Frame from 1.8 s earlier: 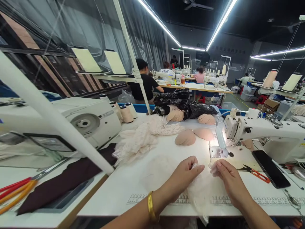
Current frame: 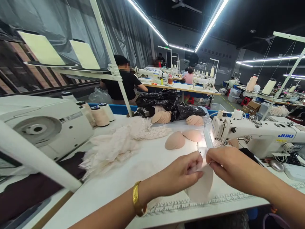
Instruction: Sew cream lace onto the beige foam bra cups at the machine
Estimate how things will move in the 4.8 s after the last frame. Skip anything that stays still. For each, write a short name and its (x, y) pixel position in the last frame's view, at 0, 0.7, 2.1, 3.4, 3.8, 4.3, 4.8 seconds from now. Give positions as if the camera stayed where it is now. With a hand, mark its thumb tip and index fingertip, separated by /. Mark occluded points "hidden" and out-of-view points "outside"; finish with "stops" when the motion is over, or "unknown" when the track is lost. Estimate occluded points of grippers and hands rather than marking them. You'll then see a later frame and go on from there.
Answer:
cream lace piece: (199, 181) (203, 164) (200, 171) (204, 156) (200, 170) (200, 180) (202, 179)
beige foam bra cup: (200, 184) (203, 164) (205, 164) hidden (202, 170) (206, 185) (208, 181)
right hand: (212, 164)/(209, 174) (213, 163)/(207, 169) (215, 167)/(207, 168) (214, 159)/(209, 159) (208, 174)/(210, 160) (214, 180)/(217, 164) (215, 179)/(218, 164)

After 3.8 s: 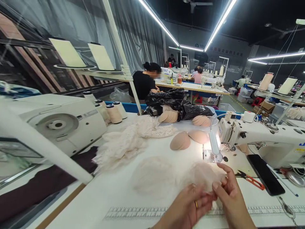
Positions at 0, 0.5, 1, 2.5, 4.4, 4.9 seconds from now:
cream lace piece: (204, 176) (204, 187) (206, 187) (215, 184) (219, 166) (219, 162)
beige foam bra cup: (206, 177) (210, 194) (212, 191) (216, 167) (217, 163) (218, 161)
left hand: (206, 187)/(212, 189) (205, 174)/(209, 172) (206, 172)/(212, 174) (208, 177)/(207, 183) unknown
right hand: (213, 182)/(215, 165) (219, 189)/(224, 171) (220, 188)/(225, 170) (225, 164)/(216, 165) (227, 165)/(221, 166) (227, 159)/(222, 159)

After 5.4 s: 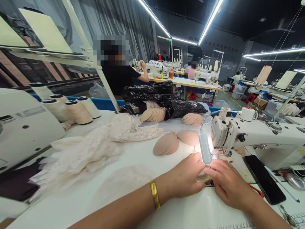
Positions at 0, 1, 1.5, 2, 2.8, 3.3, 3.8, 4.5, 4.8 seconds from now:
cream lace piece: (205, 170) (211, 171) (211, 170) (211, 168) (212, 169) (211, 166) (198, 152) (198, 147) (198, 147)
cream lace piece: (125, 183) (125, 183) (125, 183) (125, 183) (125, 183) (125, 183) (125, 183) (101, 208) outside
beige foam bra cup: (212, 169) (211, 175) (210, 174) (212, 172) (212, 173) (212, 171) (206, 160) (200, 147) (200, 147)
right hand: (220, 179)/(205, 173) (221, 169)/(210, 161) (220, 169)/(209, 159) (223, 163)/(217, 162) (223, 165)/(218, 162) (221, 174)/(215, 179) (218, 169)/(210, 168) (228, 163)/(225, 163) (207, 190)/(199, 190)

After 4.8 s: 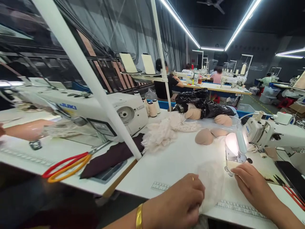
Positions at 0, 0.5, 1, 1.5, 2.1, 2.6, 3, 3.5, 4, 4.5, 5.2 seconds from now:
cream lace piece: (210, 183) (206, 191) (211, 190) (194, 210) (208, 178) (209, 171) (208, 176) (212, 179) (218, 185) (223, 154) (232, 160)
beige foam bra cup: hidden hidden (220, 132) (220, 132) (220, 132) (215, 135) (211, 137) (218, 149) (221, 174) (224, 154) (232, 161)
thick stack of beige foam cups: (204, 137) (204, 137) (204, 137) (204, 137) (205, 133) (196, 135) (189, 138) stops
thin stack of beige foam cups: (219, 132) (219, 132) (219, 132) (219, 132) (219, 132) (221, 135) (217, 135) (210, 134) stops
left hand: (196, 206)/(194, 211) (202, 205)/(200, 180) (201, 164)/(196, 178) (215, 172)/(199, 189) (213, 141)/(212, 144) (219, 141)/(222, 140) (207, 139)/(209, 138) (209, 141)/(207, 142) (219, 173)/(222, 161) (219, 158)/(217, 162) (226, 161)/(223, 167)
right hand: (238, 175)/(231, 173) (202, 168)/(199, 169) (228, 161)/(227, 175) (229, 193)/(230, 203) (224, 162)/(227, 171) (222, 164)/(226, 173) (220, 167)/(225, 175) (227, 163)/(227, 170) (227, 173)/(225, 173) (237, 163)/(229, 164) (237, 179)/(233, 177)

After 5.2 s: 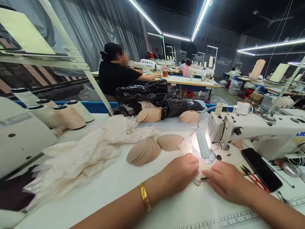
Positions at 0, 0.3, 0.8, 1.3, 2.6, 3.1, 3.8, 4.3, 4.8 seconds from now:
cream lace piece: (198, 170) (197, 171) (198, 174) (199, 175) (198, 168) (188, 153) (190, 151) (198, 159) (186, 184)
beige foam bra cup: (199, 169) (199, 168) (201, 172) (202, 173) hidden hidden hidden (199, 163) (190, 189)
left hand: (195, 169)/(191, 179) (189, 167)/(190, 176) (194, 172)/(193, 182) (197, 175)/(197, 183) (203, 168)/(200, 175) (206, 160)/(204, 164) (204, 155)/(202, 159) (192, 164)/(199, 165) outside/(174, 207)
right hand: (207, 189)/(203, 186) (211, 171)/(206, 172) (216, 178)/(204, 177) (215, 178)/(204, 176) (215, 174)/(205, 171) (215, 167)/(207, 164) (217, 168)/(206, 163) (208, 169)/(203, 161) (202, 187)/(205, 165)

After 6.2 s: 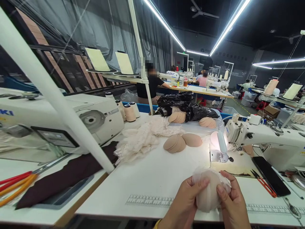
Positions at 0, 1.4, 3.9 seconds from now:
cream lace piece: (210, 183) (224, 186) (221, 178)
beige foam bra cup: (208, 193) (223, 170) (221, 164)
left hand: (210, 177)/(215, 176) (209, 175)/(217, 183) unknown
right hand: (219, 184)/(222, 173) (230, 165)/(222, 166) (233, 165)/(226, 169)

